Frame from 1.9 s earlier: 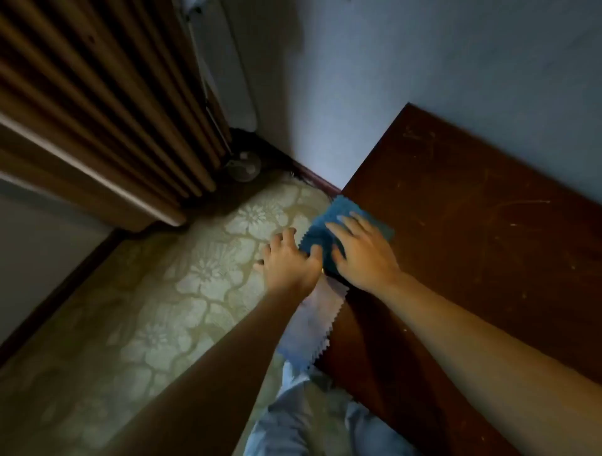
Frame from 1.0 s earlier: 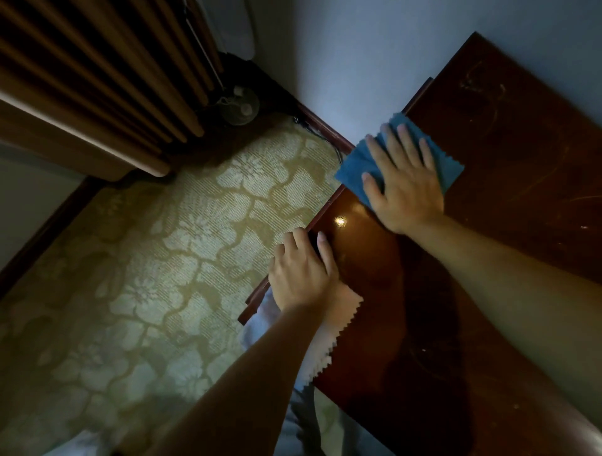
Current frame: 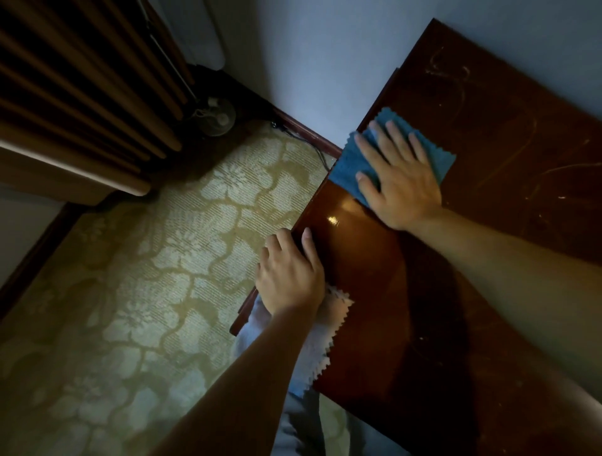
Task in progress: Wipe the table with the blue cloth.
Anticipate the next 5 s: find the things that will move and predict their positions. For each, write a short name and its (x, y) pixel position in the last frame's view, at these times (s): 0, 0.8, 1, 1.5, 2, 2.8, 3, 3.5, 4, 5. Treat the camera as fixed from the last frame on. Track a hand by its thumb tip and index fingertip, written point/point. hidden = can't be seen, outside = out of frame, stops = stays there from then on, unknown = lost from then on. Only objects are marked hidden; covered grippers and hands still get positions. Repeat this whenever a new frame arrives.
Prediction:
blue cloth: (391, 165) (400, 213) (434, 158) (430, 171) (457, 89) (429, 107) (438, 65) (402, 135) (443, 62) (505, 96)
left hand: (305, 231)/(293, 246) (327, 200)/(311, 199) (353, 160)/(333, 160) (366, 147)/(342, 160) (367, 148)/(342, 162) (366, 148)/(344, 163) (365, 148)/(343, 163) (364, 147)/(347, 161) (364, 147)/(344, 164) (365, 148)/(342, 160)
right hand: (361, 173)/(363, 133) (365, 225)/(364, 184) (400, 165)/(404, 127) (391, 180)/(396, 141) (426, 95)/(432, 60) (396, 121)/(394, 85) (405, 74)/(407, 40) (370, 154)/(365, 119) (410, 72)/(410, 41) (472, 99)/(471, 70)

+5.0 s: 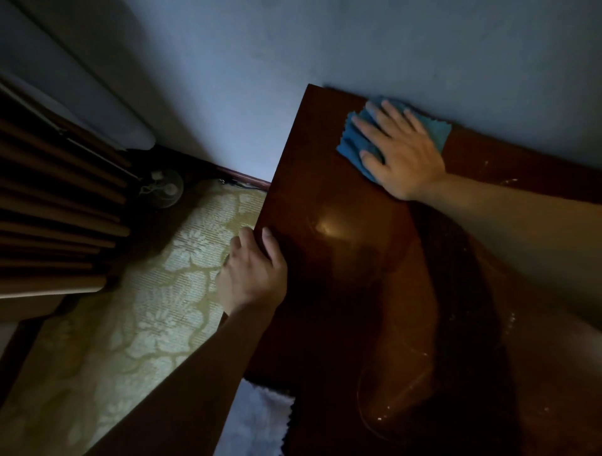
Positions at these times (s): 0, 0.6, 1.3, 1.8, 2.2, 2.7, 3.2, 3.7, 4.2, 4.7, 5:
blue cloth: (393, 142) (387, 239) (424, 151) (403, 252) (412, 193) (399, 263) (404, 254) (387, 321) (392, 298) (369, 426) (385, 369)
left hand: (268, 230)/(255, 241) (283, 241)/(273, 219) (316, 265)/(306, 233) (316, 265)/(306, 232) (316, 266)/(307, 232) (318, 264)/(308, 231) (317, 265)/(307, 232) (317, 265)/(307, 232) (319, 268)/(308, 232) stops
right hand: (362, 153)/(357, 122) (355, 257)/(349, 213) (392, 161)/(392, 124) (369, 274)/(365, 230) (379, 206)/(378, 168) (363, 276)/(368, 233) (368, 265)/(365, 224) (350, 335)/(354, 288) (352, 311)/(356, 266) (327, 441)/(331, 385) (343, 380)/(346, 328)

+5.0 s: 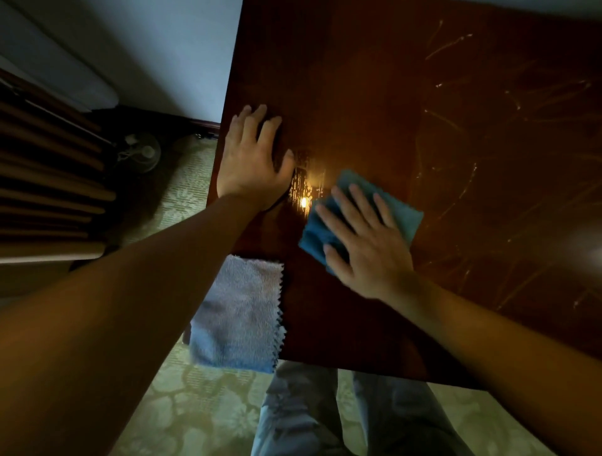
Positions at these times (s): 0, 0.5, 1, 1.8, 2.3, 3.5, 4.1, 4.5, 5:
blue cloth: (360, 228) (343, 304) (392, 322) (404, 317) (430, 217) (425, 181) (432, 166) (429, 209) (451, 165)
left hand: (288, 148)/(273, 116) (295, 146)/(288, 122) (345, 168)/(334, 139) stops
right hand: (324, 243)/(322, 202) (306, 326)/(303, 281) (360, 343)/(349, 300) (369, 337)/(360, 295) (393, 233)/(390, 192) (388, 204)/(385, 159) (397, 191)/(389, 147) (395, 231)/(389, 187) (417, 188)/(406, 147)

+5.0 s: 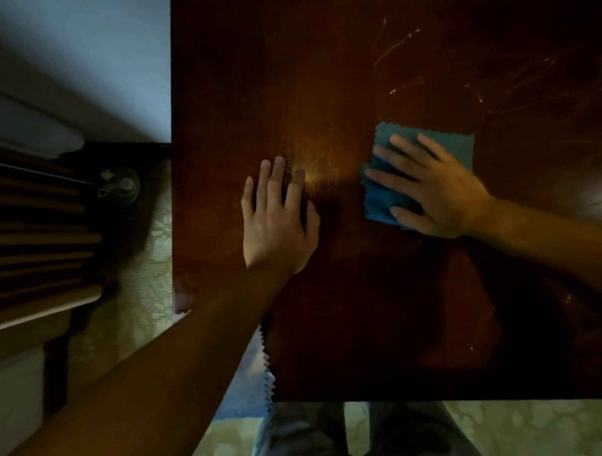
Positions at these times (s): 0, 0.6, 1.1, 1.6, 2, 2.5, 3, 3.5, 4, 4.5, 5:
blue cloth: (419, 176) (392, 259) (403, 162) (406, 186) (410, 179) (397, 100) (406, 152) (395, 63) (398, 100) (389, 36) (329, 38)
left hand: (307, 201)/(294, 171) (307, 201)/(294, 171) (307, 201)/(295, 172) (305, 186)/(293, 168) (343, 133)/(328, 101) stops
right hand: (388, 203)/(370, 163) (364, 290)/(345, 245) (370, 192)/(358, 147) (375, 218)/(359, 173) (382, 212)/(359, 173) (370, 132)/(351, 92) (380, 188)/(359, 147) (364, 93)/(351, 51) (368, 130)/(353, 88) (360, 64)/(345, 24) (298, 57)/(282, 19)

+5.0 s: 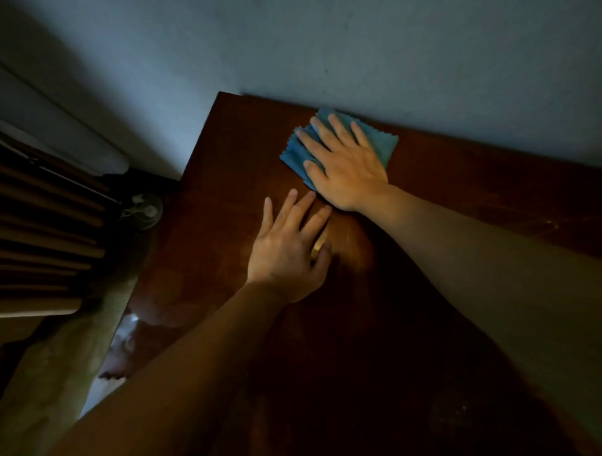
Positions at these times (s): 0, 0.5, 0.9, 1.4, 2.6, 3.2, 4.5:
blue cloth: (340, 151) (465, 187) (412, 196) (469, 225) (459, 241) (452, 326) (440, 355)
left hand: (329, 242)/(324, 208) (329, 241)/(325, 204) (331, 242)/(323, 204) (371, 293)/(359, 248) stops
right hand: (307, 160)/(302, 127) (425, 184)/(437, 149) (373, 198)/(387, 160) (428, 230)/(435, 189) (416, 249)/(422, 207) (404, 335)/(413, 286) (390, 361)/(398, 311)

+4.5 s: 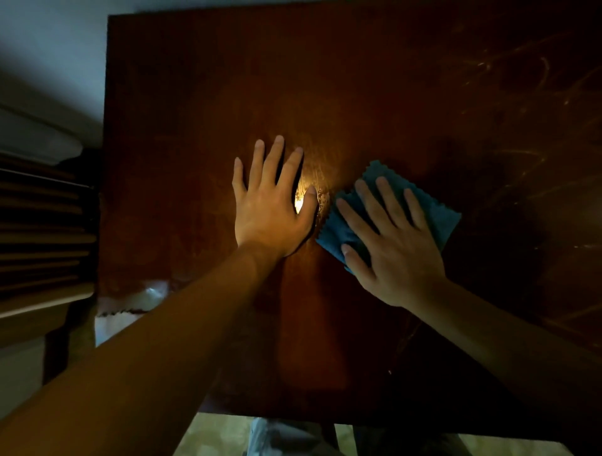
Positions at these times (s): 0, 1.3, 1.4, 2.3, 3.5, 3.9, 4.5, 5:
blue cloth: (388, 224) (396, 223) (402, 197) (384, 299) (402, 265) (370, 385) (386, 346) (498, 379)
left hand: (311, 184)/(295, 147) (312, 187)/(294, 148) (311, 186)/(293, 148) (312, 186)/(296, 148) (310, 301)/(307, 261) (310, 301)/(304, 261) (314, 301)/(309, 261) (386, 300)/(391, 259)
right hand: (345, 241)/(346, 196) (351, 245)/(350, 199) (356, 215)/(360, 170) (341, 312)/(346, 266) (357, 269)/(373, 225) (325, 388)/(335, 344) (342, 347)/(353, 306) (453, 362)/(481, 322)

